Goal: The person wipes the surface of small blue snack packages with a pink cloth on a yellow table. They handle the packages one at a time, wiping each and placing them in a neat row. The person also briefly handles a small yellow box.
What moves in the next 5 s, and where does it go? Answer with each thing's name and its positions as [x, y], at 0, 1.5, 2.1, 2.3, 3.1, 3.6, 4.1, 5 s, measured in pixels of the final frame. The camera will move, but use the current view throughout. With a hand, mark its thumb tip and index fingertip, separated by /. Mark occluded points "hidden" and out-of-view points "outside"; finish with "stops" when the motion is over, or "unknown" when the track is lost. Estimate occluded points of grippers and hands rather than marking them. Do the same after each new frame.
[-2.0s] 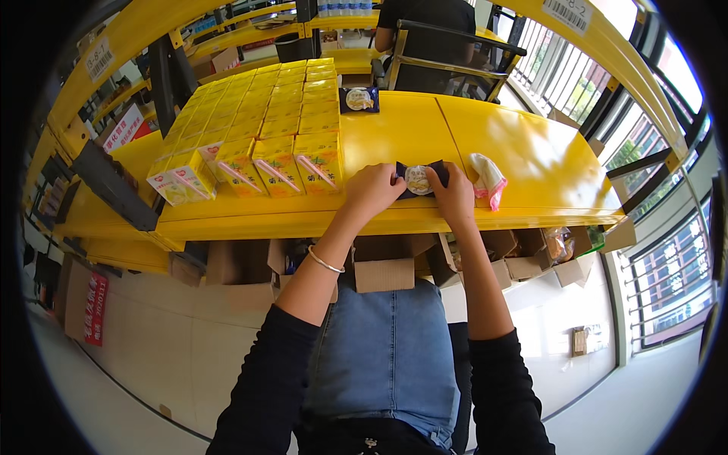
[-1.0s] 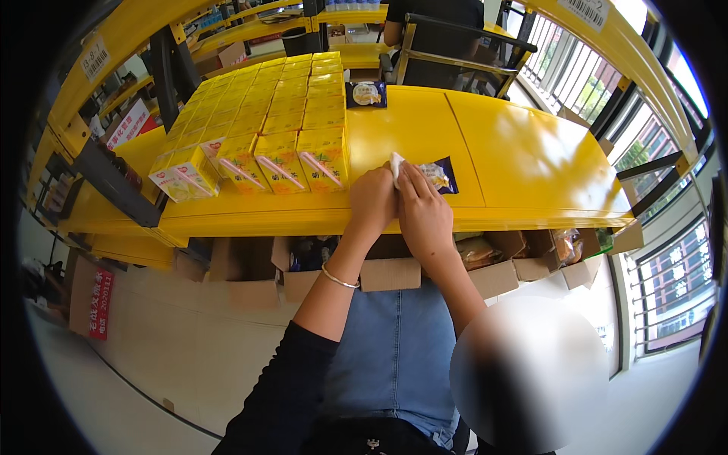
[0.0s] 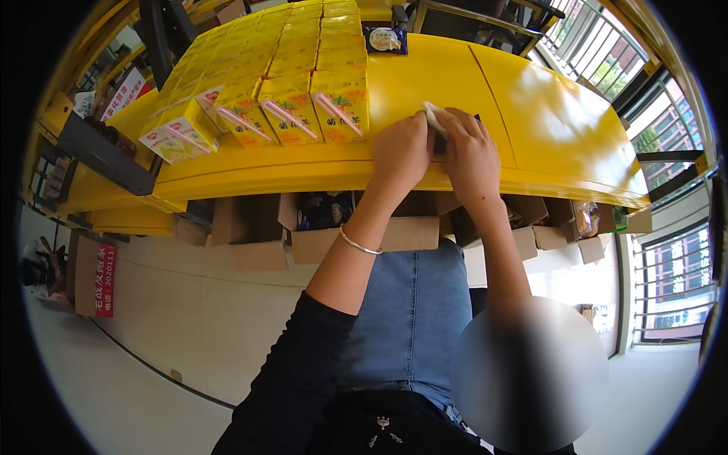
small dark blue snack package: [441, 139] [457, 124] [454, 140] [447, 129] [457, 142] [455, 140] [452, 149] [444, 125]
white and pink cloth: [437, 121] [480, 131] [462, 133] [474, 139] [489, 139] [487, 125] [465, 120] [538, 148]
left hand: [430, 128]/[421, 130] [462, 147]/[447, 120] [449, 138]/[438, 139] [443, 131]/[433, 119] [439, 136]/[442, 130] [437, 134]/[439, 128] [440, 142]/[440, 129] [427, 128]/[430, 110]
right hand: [451, 137]/[439, 112] [470, 142]/[485, 104] [468, 150]/[456, 124] [483, 150]/[470, 132] [492, 156]/[484, 134] [499, 136]/[487, 117] [474, 134]/[463, 105] [469, 104]/[469, 105]

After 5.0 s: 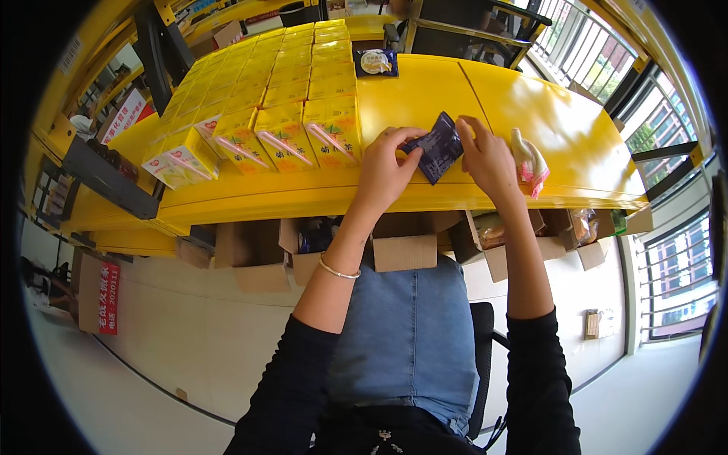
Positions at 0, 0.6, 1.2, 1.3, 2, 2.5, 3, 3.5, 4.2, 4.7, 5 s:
small dark blue snack package: [437, 147] [441, 128] [437, 148] [438, 149] [448, 136] [377, 67] [375, 74] [373, 74] [374, 78] [382, 69] [382, 69]
left hand: [420, 150]/[423, 132] [422, 141]/[412, 123] [416, 142]/[406, 144] [417, 143]/[404, 149] [430, 119]/[421, 121] [348, 50]/[354, 51] [350, 55]/[353, 51] [347, 58]/[349, 53] [349, 60]/[351, 53] [377, 38]/[373, 33] [307, 237]/[310, 228]
right hand: [460, 124]/[462, 124] [464, 139]/[468, 134] [460, 143]/[461, 144] [461, 142]/[464, 147] [474, 128]/[473, 123] [400, 63]/[404, 62] [397, 68]/[400, 66] [396, 71]/[398, 66] [397, 73]/[402, 64] [419, 51]/[422, 43] [377, 224]/[377, 221]

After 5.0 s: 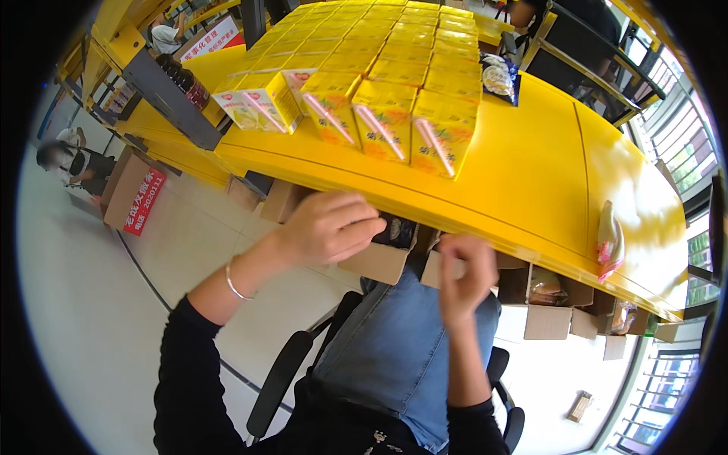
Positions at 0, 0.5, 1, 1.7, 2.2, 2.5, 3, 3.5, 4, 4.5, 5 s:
small dark blue snack package: hidden hidden hidden [382, 230] [450, 278] [541, 217] [539, 194] [543, 195] [536, 198] [529, 205] [543, 204]
white and pink cloth: [610, 240] [610, 240] [610, 240] [610, 240] [610, 240] [610, 240] [576, 207] [526, 168] [562, 184] [535, 186] [583, 208]
left hand: [368, 232]/[376, 225] [386, 202]/[387, 190] [387, 190]/[387, 183] [385, 190]/[384, 188] [419, 262]/[414, 262] [519, 193]/[510, 187] [518, 174]/[510, 164] [510, 182]/[510, 168] [515, 184]/[517, 173] [520, 189]/[519, 180] [515, 198]/[533, 180]
right hand: [445, 244]/[447, 243] [368, 238]/[375, 233] [371, 243]/[360, 241] [390, 236]/[394, 234] [486, 261]/[488, 256] [572, 205]/[576, 200] [599, 216]/[608, 201] [518, 200]/[521, 166] [549, 213]/[558, 184] [536, 217]/[535, 182] [576, 227]/[583, 200]

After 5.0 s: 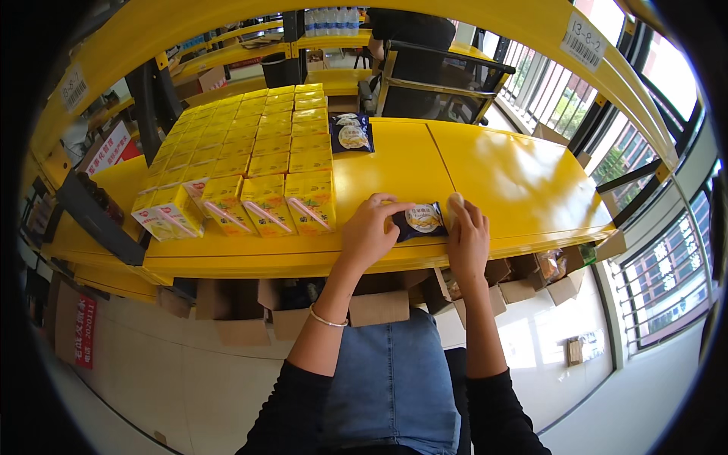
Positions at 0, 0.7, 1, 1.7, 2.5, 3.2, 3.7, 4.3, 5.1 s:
small dark blue snack package: [421, 220] [419, 224] [424, 211] [410, 224] [416, 222] [409, 219] [402, 220] [403, 214] [405, 201]
white and pink cloth: [455, 206] [429, 223] [455, 212] [403, 216] [457, 216] [427, 198] [448, 215] [459, 203] [422, 153]
left hand: [395, 226]/[405, 205] [411, 236]/[417, 211] [410, 217]/[411, 204] [397, 223]/[398, 211] [400, 216]/[402, 206] [406, 215]/[401, 207] [385, 201]/[375, 201] stops
right hand: [458, 223]/[454, 200] [427, 243]/[425, 216] [453, 226]/[457, 201] [415, 233]/[402, 214] [455, 233]/[452, 210] [431, 212]/[425, 201] [451, 225]/[446, 214] [463, 204]/[463, 188] [430, 199]/[434, 198]

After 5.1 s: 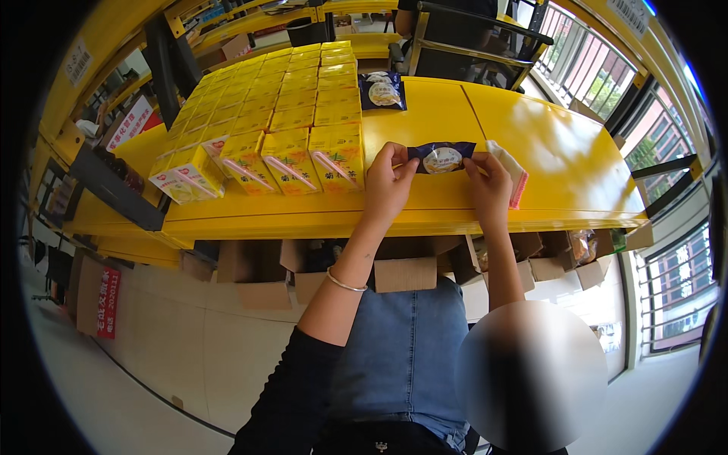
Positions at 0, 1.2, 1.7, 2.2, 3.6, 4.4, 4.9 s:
small dark blue snack package: [441, 158] [405, 105] [388, 99] [384, 98] [386, 104] stops
left hand: [417, 160]/[407, 156] [411, 129]/[389, 110] [404, 123]/[373, 103] [406, 128]/[376, 103] [356, 282]/[358, 285] [328, 230]/[329, 229] [322, 261]/[335, 251]
right hand: [466, 161]/[470, 160] [419, 113]/[422, 111] [405, 108]/[409, 105] [403, 107]/[407, 103] [433, 232]/[416, 211] [339, 250]/[339, 249] [327, 283]/[333, 258]

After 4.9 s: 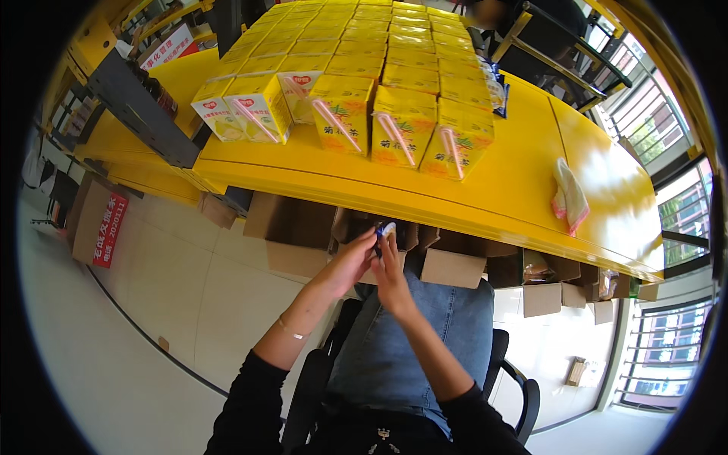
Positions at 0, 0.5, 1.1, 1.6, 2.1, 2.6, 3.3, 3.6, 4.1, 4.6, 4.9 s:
small dark blue snack package: [383, 235] [477, 250] [520, 183] [524, 180] [530, 185] stops
white and pink cloth: [570, 197] [570, 197] [570, 197] [570, 197] [581, 170] [523, 179] [510, 180] [525, 171] [534, 202] [530, 212] [563, 203]
left hand: [378, 236]/[389, 227] [442, 266]/[454, 244] [495, 240]/[498, 206] [502, 208]/[516, 175] [501, 239]/[522, 189] [494, 234]/[509, 196] stops
right hand: [373, 260]/[384, 234] [426, 295]/[449, 253] [505, 212]/[510, 202] [545, 185]/[547, 173] [572, 185]/[576, 163] [532, 209]/[528, 186] [522, 198]/[519, 178] [540, 187]/[534, 167] [542, 224]/[539, 199] [548, 229]/[546, 211] [570, 207]/[568, 204]

